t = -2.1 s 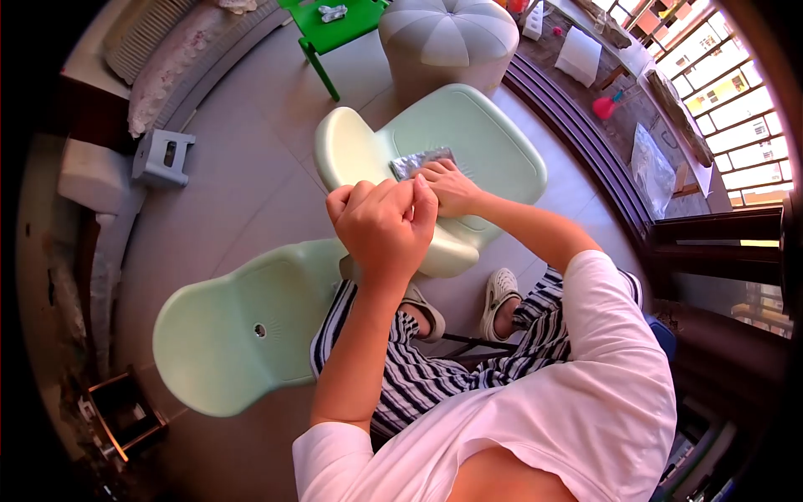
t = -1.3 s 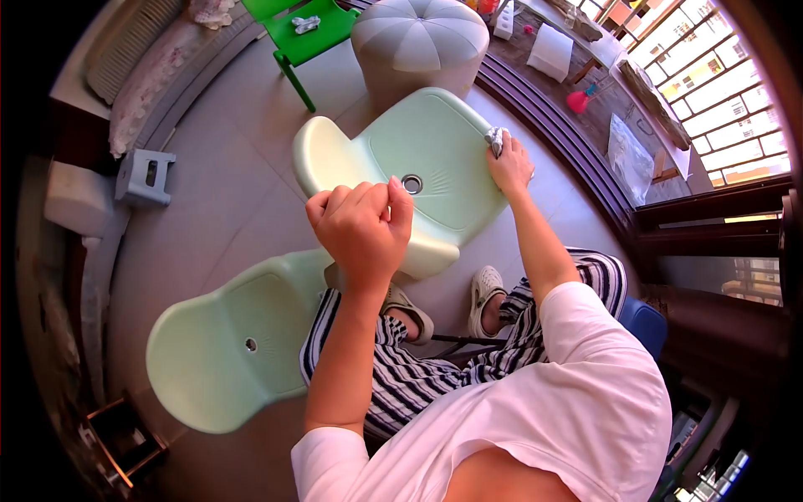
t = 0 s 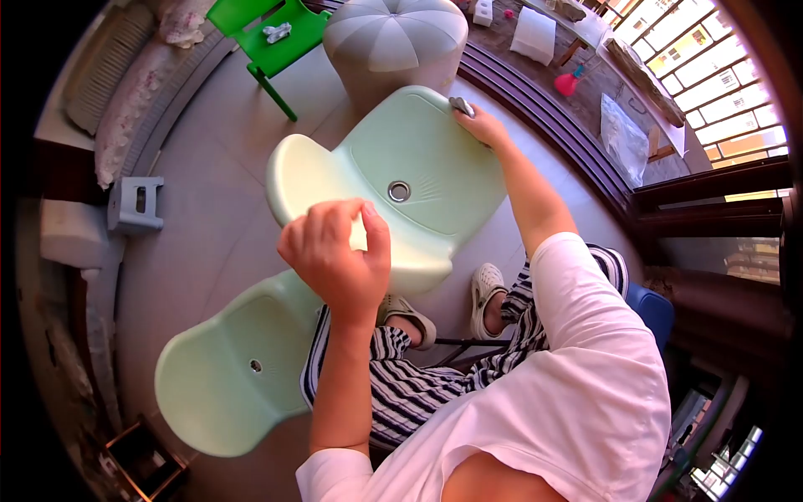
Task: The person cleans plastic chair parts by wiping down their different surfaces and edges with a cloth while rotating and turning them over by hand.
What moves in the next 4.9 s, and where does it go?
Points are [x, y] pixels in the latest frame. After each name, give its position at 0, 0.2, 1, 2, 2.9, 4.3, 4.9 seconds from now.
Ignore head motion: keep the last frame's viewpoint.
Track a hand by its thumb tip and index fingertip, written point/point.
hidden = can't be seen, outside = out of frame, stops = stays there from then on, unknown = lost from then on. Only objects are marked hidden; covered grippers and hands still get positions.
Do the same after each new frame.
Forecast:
pale green plastic chair: [395, 191] [396, 196] [376, 218] [472, 251] [467, 234] [417, 253] [384, 210]
grey patterned cloth: [463, 108] [509, 158] [472, 119] [521, 170] [499, 201] [391, 107] [418, 73]
left hand: [360, 208]/[363, 212] [327, 218]/[289, 185] [233, 286]/[215, 274] [445, 232]/[426, 187] [455, 220]/[439, 181] [472, 229]/[423, 175] [487, 235]/[435, 176]
right hand: [455, 113]/[462, 107] [497, 143]/[489, 157] [468, 127]/[462, 127] [498, 177]/[510, 159] [464, 228]/[485, 194] [367, 143]/[356, 106] [400, 75]/[406, 80]

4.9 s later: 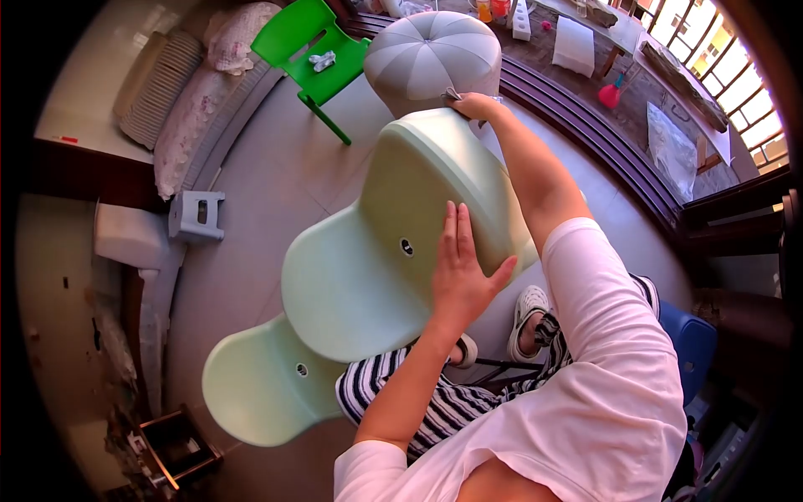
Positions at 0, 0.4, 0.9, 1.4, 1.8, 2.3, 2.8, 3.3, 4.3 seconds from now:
pale green plastic chair: [404, 241] [410, 255] [427, 252] [445, 250] [442, 256] [422, 260] [399, 263] [395, 242] [421, 261]
grey patterned cloth: [455, 99] [413, 145] [576, 199] [563, 194] [552, 237] [515, 258] [403, 140] [475, 103] [568, 199]
left hand: [512, 262]/[460, 207] [495, 258]/[447, 208] unknown
right hand: [438, 102]/[446, 107] [404, 186]/[394, 164] [556, 197]/[565, 189] [541, 203]/[556, 188] [534, 239]/[539, 232] [488, 281]/[497, 263] [392, 176]/[374, 157] [453, 103]/[460, 105] [546, 194]/[557, 180]

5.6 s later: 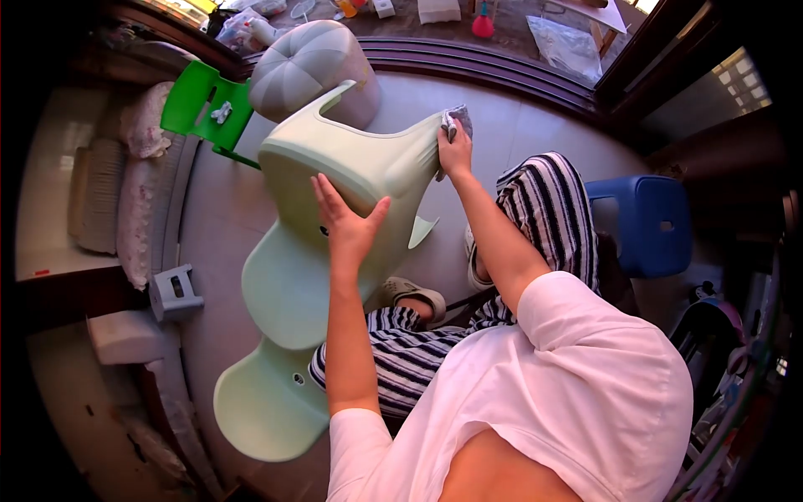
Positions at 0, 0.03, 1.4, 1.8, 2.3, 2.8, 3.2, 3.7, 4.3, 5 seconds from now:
pale green plastic chair: hidden hidden [304, 231] [298, 230] [303, 239] [324, 216] [332, 180] [336, 180] [336, 187] [349, 184]
grey patterned cloth: [455, 124] [455, 126] [279, 136] [287, 113] [297, 155] [354, 108] [383, 181] [347, 112] [400, 176] [405, 53]
right hand: [437, 129]/[451, 118] [437, 133]/[450, 122] [276, 168]/[257, 154] [272, 130]/[279, 127] [319, 190]/[303, 184] [374, 143]/[359, 135] [384, 214]/[372, 200] [345, 145]/[326, 128] [428, 208]/[390, 203] [393, 83]/[381, 56]

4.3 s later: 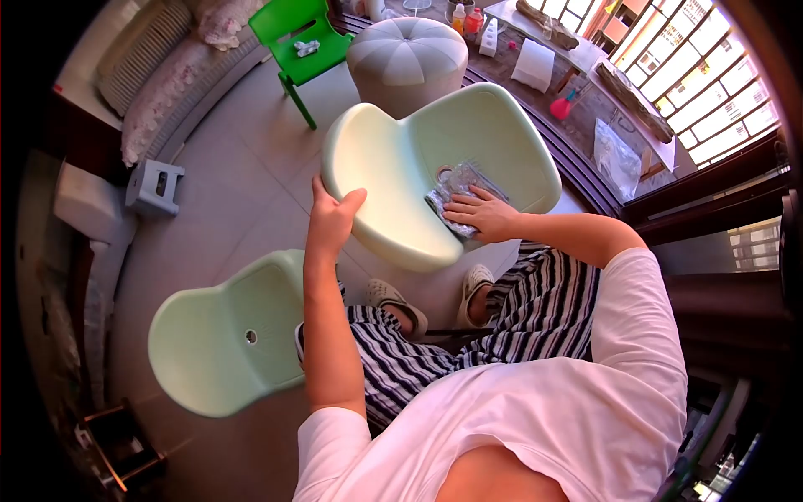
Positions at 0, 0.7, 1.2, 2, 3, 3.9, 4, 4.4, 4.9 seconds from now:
pale green plastic chair: [437, 176] [452, 180] [434, 178] [407, 170] [408, 174] [404, 182] stops
grey patterned cloth: [464, 197] [519, 102] [498, 202] [391, 168] [307, 151] [419, 225] [412, 217] [365, 130] [423, 244]
left hand: [361, 189]/[335, 169] [374, 188]/[351, 165] [348, 179]/[326, 162] [326, 161]/[311, 162] [289, 170]/[305, 166] [273, 180]/[291, 181] [277, 173]/[295, 174] [284, 168]/[301, 169] [275, 171]/[294, 173]
right hand: [472, 236]/[444, 215] [496, 118]/[499, 91] [509, 239]/[484, 223] [397, 178]/[391, 180] [316, 182]/[301, 159] [425, 235]/[421, 240] [420, 227]/[418, 225] [344, 145]/[355, 133] [439, 271]/[420, 262]

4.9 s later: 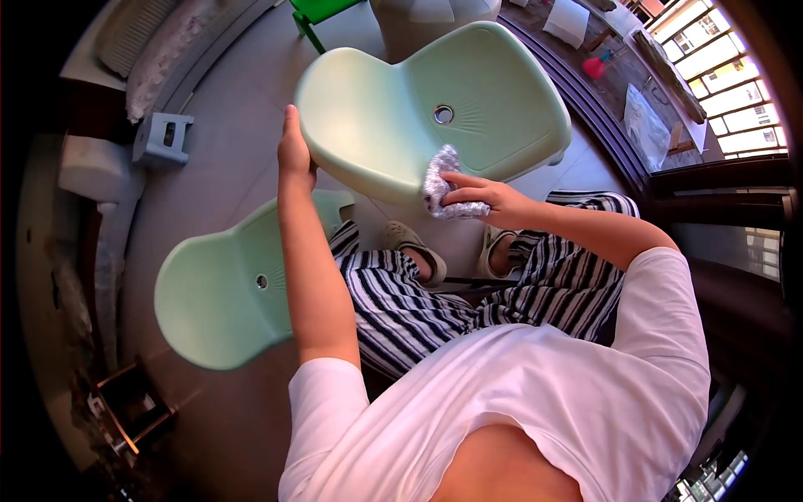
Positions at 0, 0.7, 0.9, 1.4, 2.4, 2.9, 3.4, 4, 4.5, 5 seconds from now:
pale green plastic chair: [434, 117] [441, 115] [435, 109] [433, 110] [430, 108] [444, 105] [469, 88] [470, 88] [479, 97] [478, 87]
grey patterned cloth: [449, 186] [353, 114] [350, 51] [366, 62] [387, 57] [500, 38] [458, 59] [551, 79] [482, 99] [534, 57]
left hand: [288, 105]/[309, 108] [297, 101]/[318, 99] [296, 101]/[316, 98] [294, 102]/[315, 99] [289, 107]/[312, 105] [337, 68]/[344, 76] [415, 35]/[392, 45] [410, 35]/[393, 44] [408, 34]/[396, 44] [403, 34]/[406, 46]
right hand: [465, 217]/[446, 205] [364, 161]/[336, 121] [331, 78]/[330, 49] [354, 84]/[346, 68] [370, 67]/[373, 48] [490, 60]/[486, 39] [451, 86]/[438, 60] [539, 99]/[541, 76] [482, 132]/[464, 108] [521, 79]/[524, 55]

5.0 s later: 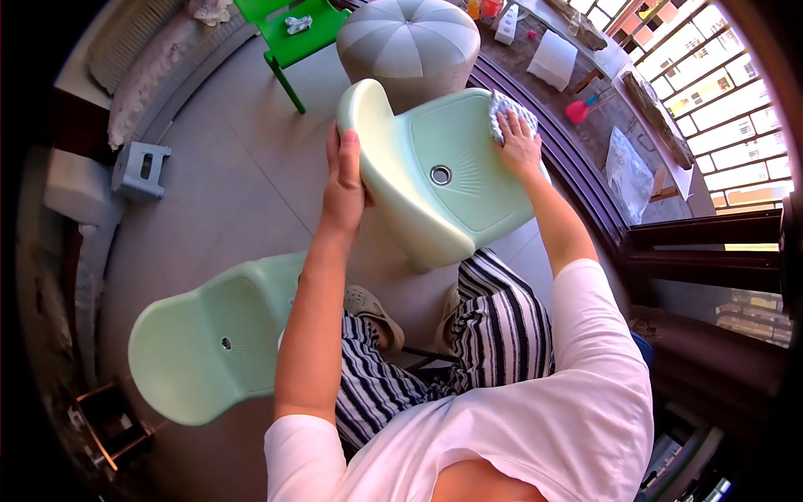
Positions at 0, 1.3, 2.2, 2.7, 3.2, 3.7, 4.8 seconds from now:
pale green plastic chair: [435, 176] [404, 247] [409, 196] [428, 211] [433, 207] [410, 182] [388, 187]
grey patterned cloth: [511, 117] [280, 207] [346, 118] [379, 212] [356, 171] [346, 100] [359, 188]
left hand: [343, 130]/[356, 128] [305, 220]/[288, 197] [346, 106]/[362, 115] [409, 231]/[374, 202] [405, 192]/[398, 154] [355, 95]/[371, 102] [356, 180]/[372, 188]
right hand: [494, 142]/[500, 114] [405, 217]/[407, 166] [397, 224]/[404, 185] [429, 197]/[406, 178] [427, 205]/[413, 187] [398, 238]/[403, 189] [409, 232]/[413, 189]

